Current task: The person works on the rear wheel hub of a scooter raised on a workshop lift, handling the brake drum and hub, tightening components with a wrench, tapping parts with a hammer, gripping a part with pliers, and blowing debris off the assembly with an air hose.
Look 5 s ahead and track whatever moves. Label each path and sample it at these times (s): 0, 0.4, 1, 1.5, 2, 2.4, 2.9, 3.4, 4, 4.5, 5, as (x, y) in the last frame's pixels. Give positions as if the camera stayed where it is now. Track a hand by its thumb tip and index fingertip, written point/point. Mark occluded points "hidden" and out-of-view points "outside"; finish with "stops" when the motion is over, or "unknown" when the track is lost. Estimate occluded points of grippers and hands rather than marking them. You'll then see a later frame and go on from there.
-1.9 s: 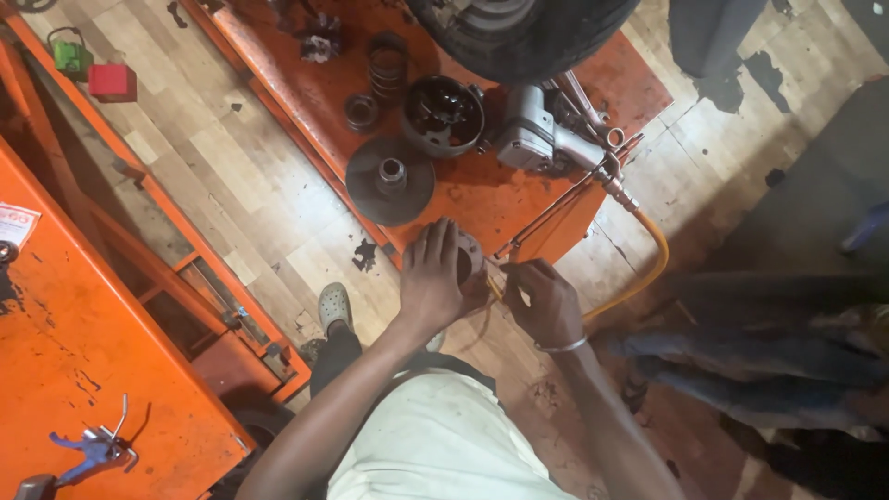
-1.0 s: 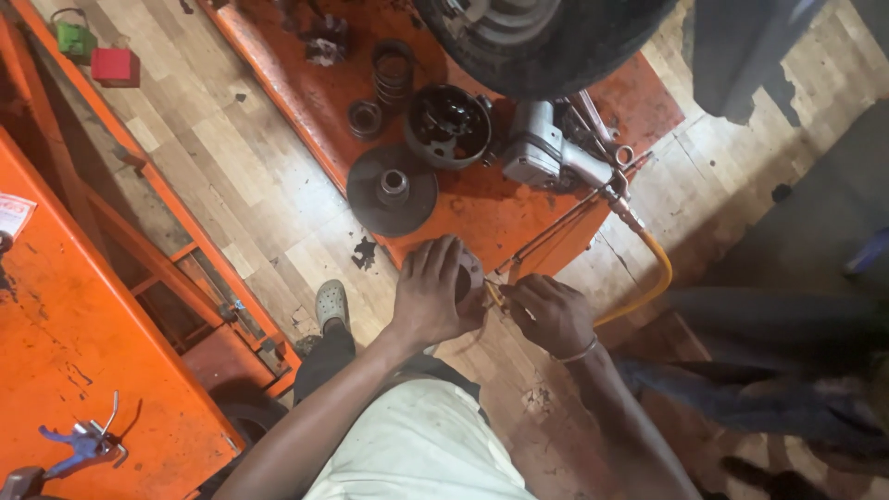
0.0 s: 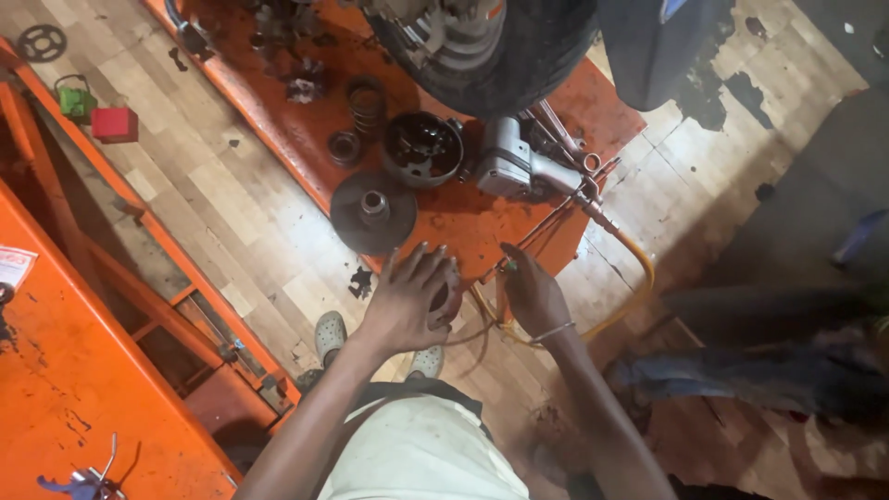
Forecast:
round metal clutch assembly: (433, 292) (424, 292) (394, 302) (352, 323) (308, 298) (280, 318) (268, 329) (264, 324) (262, 305) (247, 311) (243, 307)
green-handled screwdriver: (508, 265) (484, 254) stops
long offset ring spanner: (567, 136) (567, 136) (567, 136) (531, 223) (498, 303) (398, 322) (371, 326) (446, 319) (453, 368) (385, 329) (471, 371)
left hand: (444, 329)/(447, 257) (409, 298)/(377, 268) (337, 285)/(402, 264) (272, 325)/(353, 271) (244, 290)/(307, 254) (213, 296)/(293, 263) (201, 316)/(282, 272) (190, 316)/(275, 271) (192, 294)/(270, 252) (169, 294)/(261, 253) (163, 291)/(247, 244)
right hand: (510, 278)/(506, 245) (425, 296)/(438, 249) (526, 209)/(501, 193) (578, 104)/(581, 94) (537, 375)/(546, 363) (398, 388)/(409, 343) (386, 388)/(388, 342) (421, 373)/(443, 330) (399, 411)/(386, 374) (417, 390)/(408, 351) (450, 388)/(456, 362)

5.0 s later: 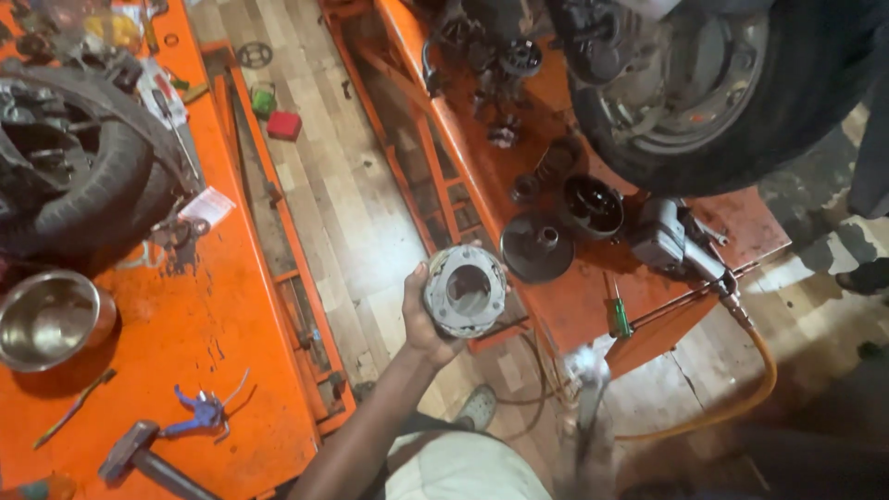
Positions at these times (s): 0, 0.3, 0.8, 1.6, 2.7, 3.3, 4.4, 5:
long offset ring spanner: (586, 417) (588, 389) (648, 417) (557, 368) (555, 359) (595, 335) (547, 315) (539, 315)
left hand: (417, 259)/(479, 241) (410, 258)/(478, 244) (407, 263)/(477, 246) (405, 265)/(469, 243) (403, 266)/(461, 243) (429, 270)/(477, 251) (442, 270)/(478, 247) (437, 267)/(475, 243)
right hand: (569, 426)/(577, 403) (580, 420)/(585, 406) (571, 404)/(571, 387) (559, 420)/(558, 400) (549, 403)/(547, 385) (562, 368)/(553, 363) (543, 364)/(530, 365) (552, 371)/(547, 362)

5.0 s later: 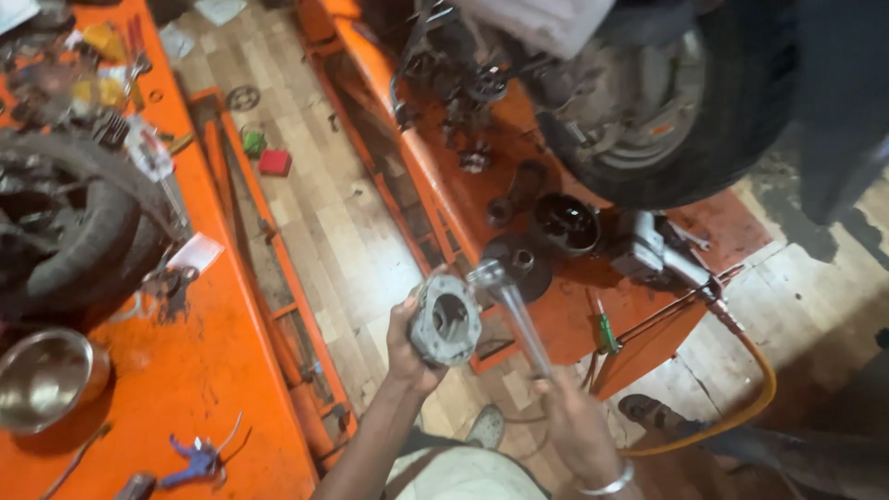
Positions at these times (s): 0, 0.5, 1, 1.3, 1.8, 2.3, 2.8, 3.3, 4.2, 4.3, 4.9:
round metal clutch assembly: (446, 319) (450, 311) (448, 300) (481, 325) (517, 332) (511, 320) (527, 316) (536, 317) (484, 366) (478, 371) (479, 374)
long offset ring spanner: (524, 329) (538, 365) (528, 356) (543, 382) (576, 380) (624, 357) (584, 357) (621, 364) (710, 236) (709, 224) (696, 232)
left hand: (409, 295)/(448, 267) (406, 287)/(450, 255) (420, 281)/(442, 275) (456, 282)/(472, 290) (502, 287)/(513, 294) (514, 300)/(493, 296) (554, 346)/(506, 277) (553, 325)/(524, 270) (452, 341)/(496, 331) (452, 351)/(490, 333) (447, 356)/(470, 345)
right hand: (542, 385)/(538, 376) (530, 418)/(528, 413) (545, 402)/(536, 382) (573, 421)/(565, 390) (604, 416)/(586, 382) (623, 407)/(631, 376) (607, 410)/(607, 373) (631, 414)/(643, 374) (707, 273)/(719, 258) (717, 246)/(721, 231) (550, 342)/(556, 323)

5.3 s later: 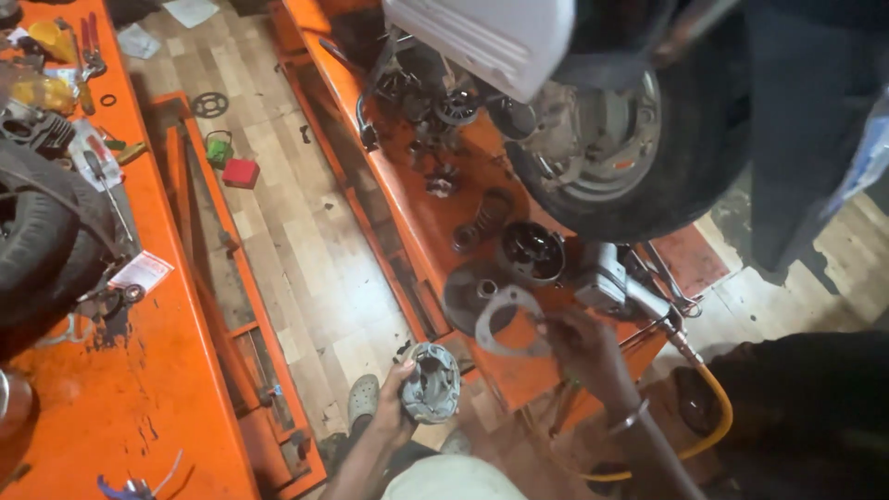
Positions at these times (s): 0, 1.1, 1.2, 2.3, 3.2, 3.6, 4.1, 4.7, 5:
round metal clutch assembly: (431, 383) (307, 353) (299, 352) (522, 363) (532, 369) (532, 367) stops
green-handled screwdriver: (568, 350) (568, 350) (568, 350) (582, 404) (570, 383) (568, 383) (568, 368) (575, 381) (568, 399)
triangular metal ring plate: (511, 324) (398, 101) (405, 99) hidden hidden hidden hidden hidden hidden
right hand: (539, 330)/(539, 320) (393, 114)/(398, 101) (417, 119)/(421, 107) (590, 414)/(586, 394) (583, 393)/(575, 372) (575, 398)/(572, 373) (584, 376)/(572, 361) (594, 389)/(577, 372) (577, 418)/(575, 399)

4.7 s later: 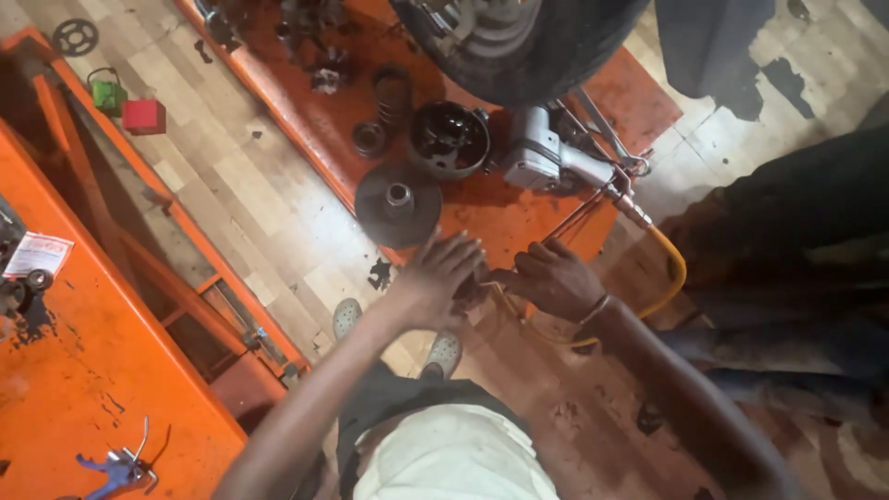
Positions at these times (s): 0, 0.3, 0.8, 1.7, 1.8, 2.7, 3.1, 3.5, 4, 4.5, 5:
green-handled screwdriver: (507, 281) (507, 300) (508, 284) (502, 282) (495, 283) (510, 287) (507, 284) (509, 268) (508, 265) (497, 275) (517, 274)
left hand: (469, 319)/(478, 250) (475, 310)/(433, 245) (480, 295)/(456, 234) (480, 287)/(451, 233) (479, 288)/(452, 233) (479, 296)/(463, 234) (477, 294)/(458, 237) (476, 303)/(461, 236) (476, 299)/(461, 234) (478, 307)/(460, 237) (482, 304)/(439, 242)
right hand: (517, 286)/(494, 272) (506, 318)/(503, 299) (508, 287)/(501, 271) (499, 296)/(500, 271) (493, 292)/(496, 271) (520, 301)/(510, 280) (501, 301)/(501, 280) (520, 282)/(503, 265) (518, 281)/(507, 262) (511, 282)/(494, 277) (514, 282)/(507, 260)

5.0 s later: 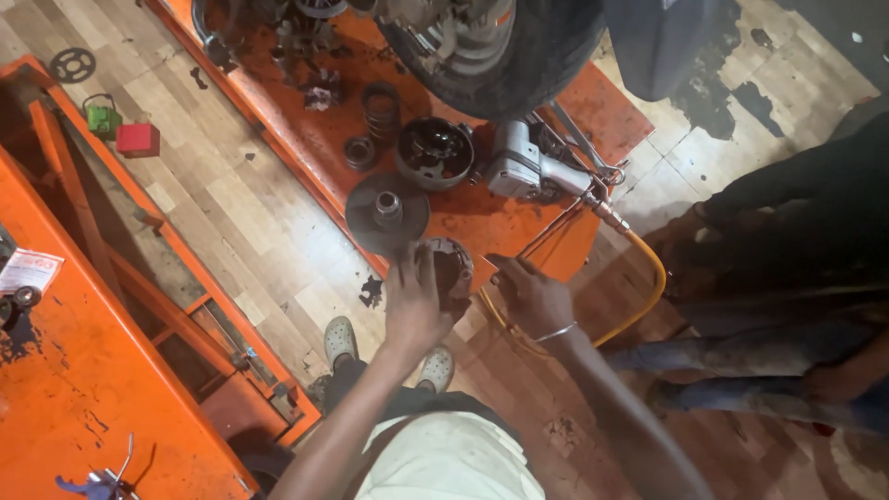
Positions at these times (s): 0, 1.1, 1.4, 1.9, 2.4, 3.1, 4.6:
green-handled screwdriver: (500, 275) (486, 260) (484, 271) (513, 219) (493, 208) stops
curved clutch shoe: hidden hidden hidden hidden (427, 270) (383, 310) (368, 293)
left hand: (466, 305)/(423, 244) (467, 290)/(439, 240) (472, 301)/(444, 243) (455, 280)/(473, 261) (448, 290)/(452, 278) (380, 297)/(392, 294) (426, 257)/(418, 252)
right hand: (497, 283)/(490, 261) (492, 260)/(487, 254) (489, 279)/(485, 268) (512, 226)/(500, 203) (513, 278)/(512, 264) (422, 280)/(418, 268) (460, 290)/(466, 254)

